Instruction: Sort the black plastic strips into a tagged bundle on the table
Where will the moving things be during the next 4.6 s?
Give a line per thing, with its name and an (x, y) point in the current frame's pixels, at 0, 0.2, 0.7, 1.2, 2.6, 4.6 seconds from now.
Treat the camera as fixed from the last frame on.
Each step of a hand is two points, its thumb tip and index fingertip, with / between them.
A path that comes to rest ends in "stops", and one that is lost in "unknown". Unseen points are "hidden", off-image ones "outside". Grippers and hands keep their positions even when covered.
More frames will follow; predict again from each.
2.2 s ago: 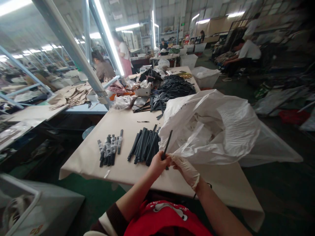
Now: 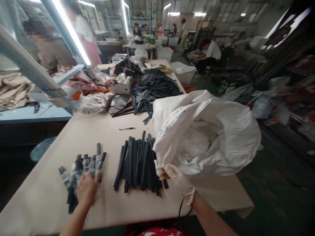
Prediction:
bunch of black plastic strips: hidden (122, 163) (115, 167) (185, 187) (191, 202) outside
black plastic strip: hidden hidden hidden hidden (204, 183) outside
left hand: (101, 172)/(97, 171) (121, 162)/(116, 157) (122, 166)/(119, 164) (200, 187)/(192, 182) (207, 203)/(198, 204) outside
right hand: (168, 166)/(161, 169) (204, 150)/(201, 152) (214, 152)/(216, 159) (199, 200)/(190, 198) (207, 192)/(204, 196) (205, 184)/(203, 189)

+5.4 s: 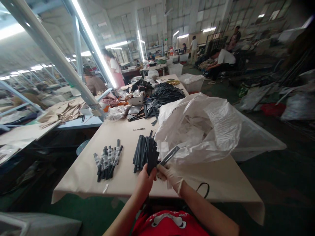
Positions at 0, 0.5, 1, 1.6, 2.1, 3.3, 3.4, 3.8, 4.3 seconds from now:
bunch of black plastic strips: (150, 167) (147, 167) (116, 163) (146, 154) (157, 155) (156, 162) stops
black plastic strip: (166, 159) (160, 166) (125, 159) (119, 160) stops
left hand: (153, 170)/(151, 172) (152, 169)/(151, 172) (120, 162)/(121, 164) (153, 158)/(151, 160) (165, 158)/(162, 160) (165, 161)/(162, 164) (162, 160)/(159, 164) (161, 163)/(159, 167) (162, 163)/(159, 166)
right hand: (162, 162)/(163, 169) (162, 155)/(158, 161) (156, 148)/(153, 148) (152, 152)/(150, 152) (165, 154)/(164, 158) (177, 148)/(177, 153) (176, 151)/(174, 152) (176, 147)/(176, 154) (176, 148)/(176, 156)

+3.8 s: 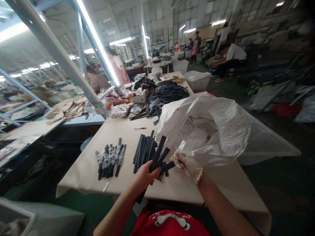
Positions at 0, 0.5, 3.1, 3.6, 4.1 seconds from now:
bunch of black plastic strips: (153, 167) (152, 168) hidden hidden (144, 164)
black plastic strip: (165, 168) (165, 169) hidden hidden (160, 156)

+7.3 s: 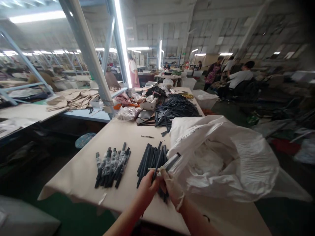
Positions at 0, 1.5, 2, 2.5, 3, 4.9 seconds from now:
black plastic strip: hidden (194, 178) (196, 178) (192, 192) (198, 204) (116, 160)
left hand: (157, 177)/(157, 180) (208, 181)/(204, 182) (207, 187)/(203, 187) (196, 196)/(195, 201) (197, 214)/(195, 218) (119, 160)/(114, 164)
right hand: (166, 165)/(158, 168) (208, 200)/(207, 192) (202, 200)/(196, 198) unknown

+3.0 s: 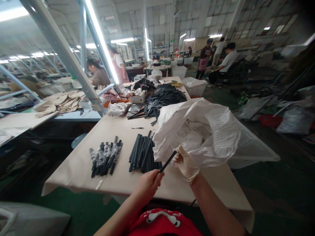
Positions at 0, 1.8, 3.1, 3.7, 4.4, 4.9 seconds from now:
black plastic strip: (163, 168) (106, 152) hidden hidden hidden hidden
small white tags: hidden hidden (176, 162) (168, 155) (160, 139) (166, 136)
left hand: (161, 174)/(163, 179) (109, 152)/(105, 155) (178, 171)/(177, 167) (164, 159)/(162, 160) (135, 148)/(133, 146) (139, 145)/(139, 148)
right hand: (180, 146)/(178, 152) (182, 134)/(188, 140) (179, 148)/(172, 148) (172, 147)/(164, 148) (154, 141)/(156, 145) (165, 134)/(164, 139)

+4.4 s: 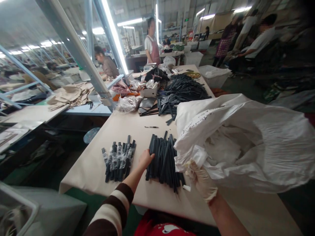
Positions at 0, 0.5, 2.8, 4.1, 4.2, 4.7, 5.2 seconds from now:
bunch of black plastic strips: (151, 155) (161, 157) (133, 152) (188, 188) (192, 191) (194, 192) (185, 174)
small white tags: (198, 157) (207, 153) (173, 164) (228, 168) (234, 167) (230, 161) hidden
left hand: (153, 155)/(150, 151) (164, 158)/(163, 162) (133, 155)/(132, 156) (195, 199)/(191, 205) (199, 206)/(196, 212) (198, 203)/(193, 211) (193, 185)/(189, 174)
right hand: (190, 161)/(191, 164) (205, 150)/(202, 156) (168, 162)/(167, 159) (223, 169)/(218, 178) (227, 168)/(222, 175) (231, 174)/(226, 181) (220, 188)/(208, 188)

